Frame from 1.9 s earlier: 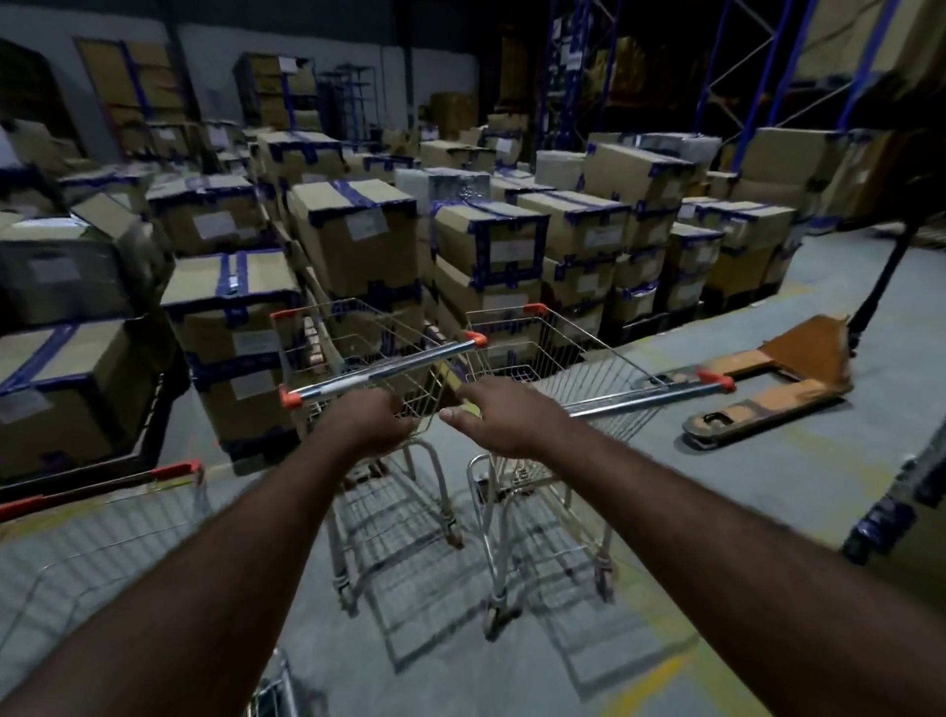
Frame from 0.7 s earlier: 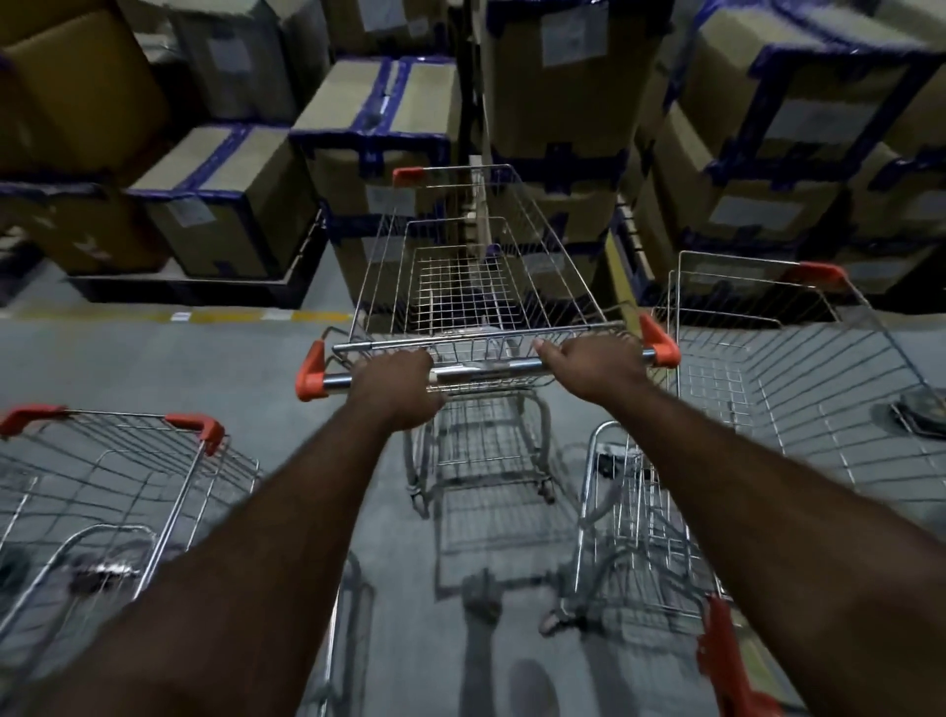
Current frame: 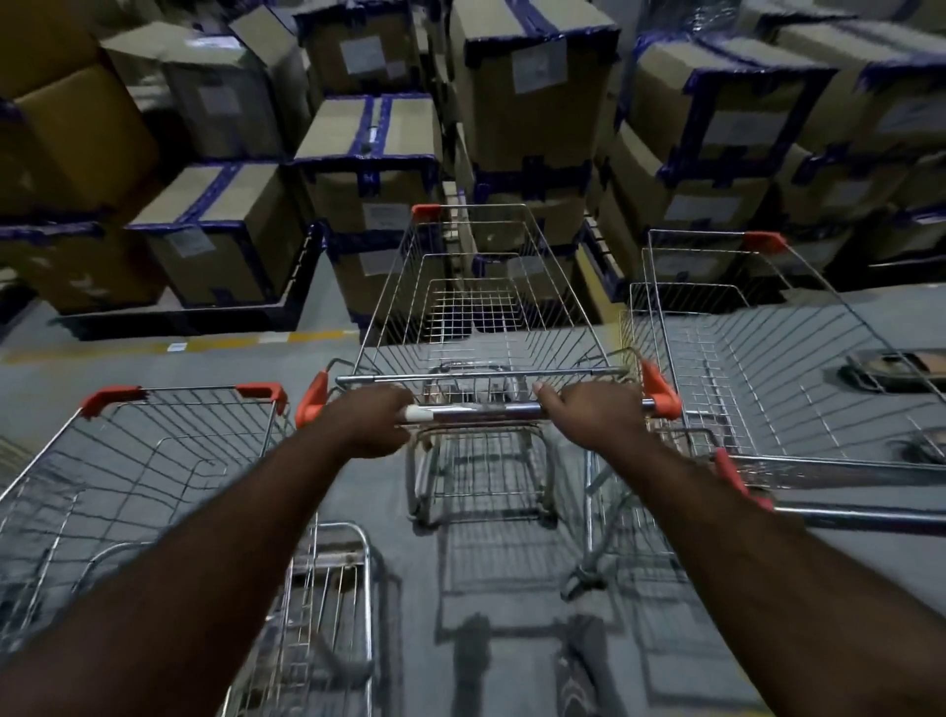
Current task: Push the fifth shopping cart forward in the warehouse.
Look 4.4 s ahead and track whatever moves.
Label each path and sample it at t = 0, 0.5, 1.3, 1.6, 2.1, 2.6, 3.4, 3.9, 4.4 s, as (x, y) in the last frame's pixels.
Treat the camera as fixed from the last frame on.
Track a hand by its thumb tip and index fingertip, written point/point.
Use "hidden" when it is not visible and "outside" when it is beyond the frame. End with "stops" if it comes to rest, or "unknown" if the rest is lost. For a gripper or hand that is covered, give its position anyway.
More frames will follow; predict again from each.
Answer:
wire shopping cart with white handle sticker: (480, 358) (484, 404) (489, 500) (480, 539) (471, 598) (466, 615) (464, 646) (467, 644) (475, 637)
left hand: (407, 431)/(411, 412) (333, 515)/(341, 486) outside/(287, 709) outside outside outside outside outside outside
right hand: (539, 380)/(568, 422) (561, 463)/(595, 499) (609, 655)/(667, 682) outside outside outside outside outside outside

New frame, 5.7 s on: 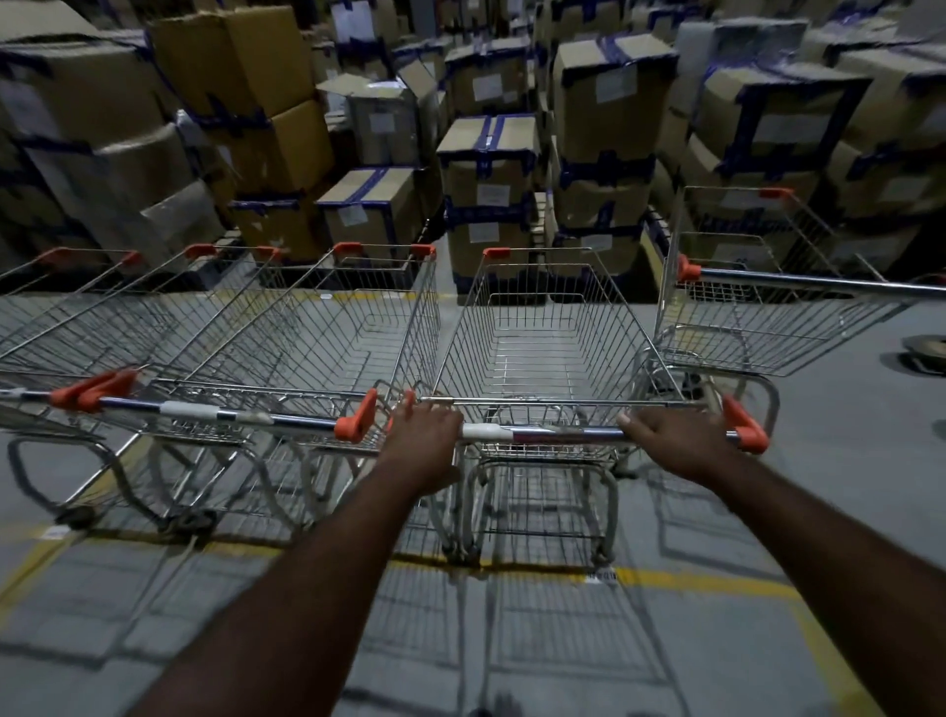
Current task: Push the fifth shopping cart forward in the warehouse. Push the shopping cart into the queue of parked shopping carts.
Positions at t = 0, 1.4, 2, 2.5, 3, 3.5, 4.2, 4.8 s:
wire shopping cart with white handle sticker: (541, 377) (543, 382) (518, 375) stops
wire shopping cart with plain chrome handle: (761, 291) (761, 291) (761, 291) (755, 290) (737, 293) (731, 298) (733, 329) (736, 352)
left hand: (459, 469)/(462, 417) (533, 481)/(511, 434) (664, 351)/(646, 360) (756, 263)/(737, 267) (733, 288)/(714, 273) (768, 301)/(729, 290) (785, 348)/(755, 347) (769, 398)/(771, 387)
right hand: (615, 412)/(630, 436) (653, 435)/(673, 443) (669, 362)/(678, 379) (762, 260)/(768, 273) (812, 272)/(824, 286) (858, 287)/(880, 309) outside outside

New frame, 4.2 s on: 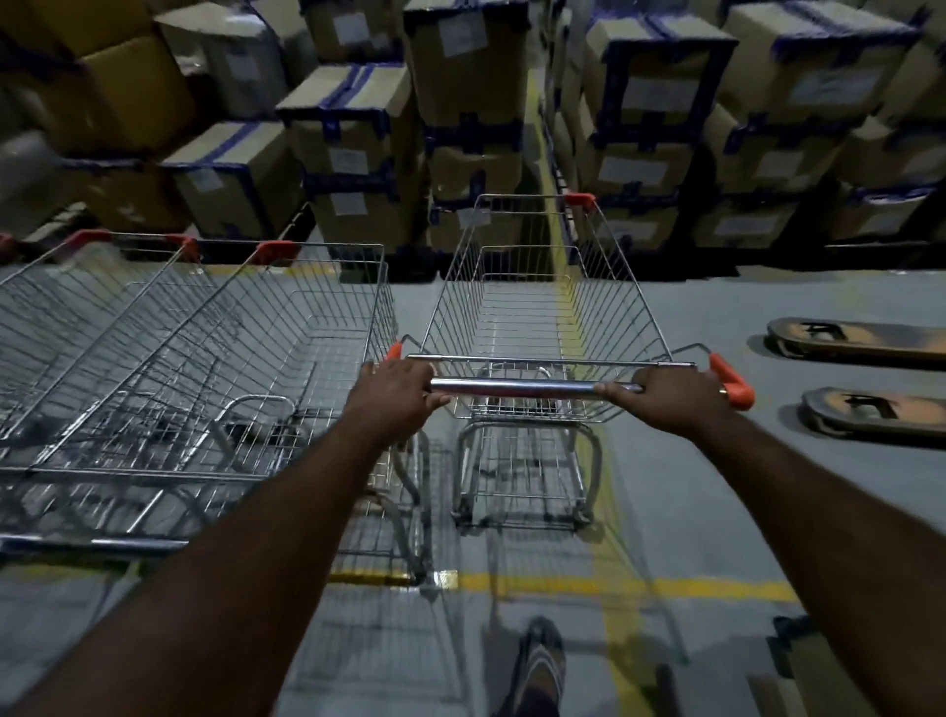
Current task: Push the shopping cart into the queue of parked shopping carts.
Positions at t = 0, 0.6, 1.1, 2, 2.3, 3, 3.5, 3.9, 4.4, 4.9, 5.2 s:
wire shopping cart with plain chrome handle: (535, 333) (539, 395) (543, 419) (532, 459) (527, 466) (527, 462) (529, 464) (525, 459) (520, 460) (520, 460) (529, 462)
left hand: (449, 396)/(428, 392) (380, 472)/(396, 454) (360, 512)/(367, 463) (339, 561)/(355, 498) (335, 566)/(354, 502) (326, 555)/(345, 482) (330, 558)/(345, 482) (329, 567)/(353, 491) (331, 561)/(352, 492) (347, 575)/(360, 519) (364, 572)/(363, 538)
right hand: (599, 389)/(643, 406) (593, 466)/(641, 474) (592, 494)/(640, 500) (615, 567)/(665, 554) (618, 566)/(664, 561) (669, 564)/(697, 532) (672, 575)/(695, 536) (653, 544)/(682, 521) (635, 541)/(658, 536) (631, 537)/(655, 523) (629, 543)/(654, 523)

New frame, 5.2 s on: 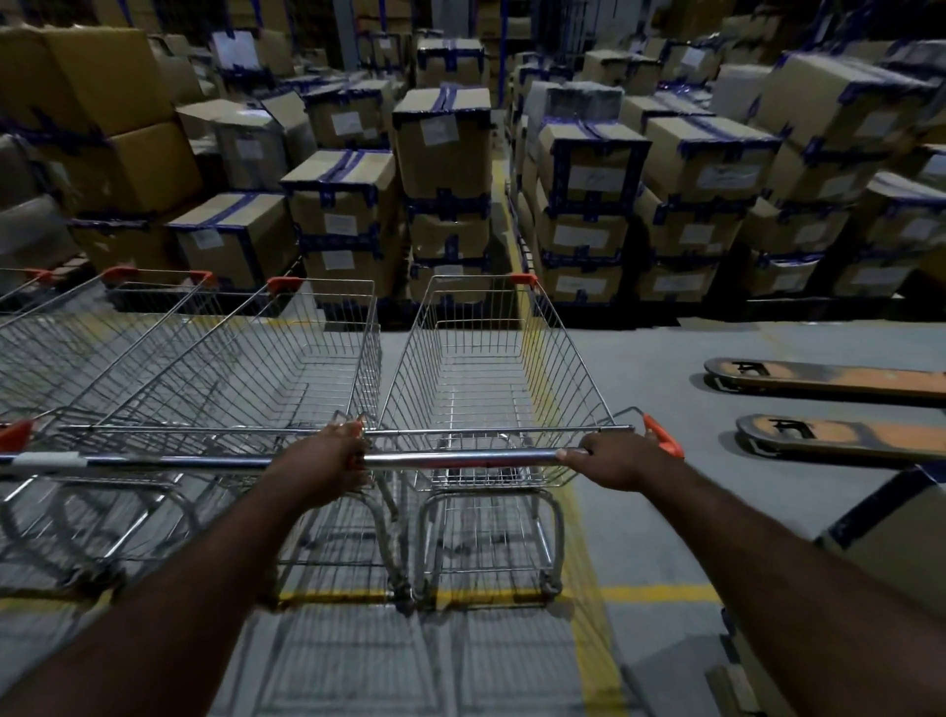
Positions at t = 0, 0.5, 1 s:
wire shopping cart with plain chrome handle: (486, 402) (513, 398) (513, 382)
left hand: (366, 475)/(365, 455) (393, 438)/(370, 449) (392, 421)/(380, 418)
right hand: (554, 445)/(578, 449) (580, 433)/(596, 435) (543, 412)/(557, 412)

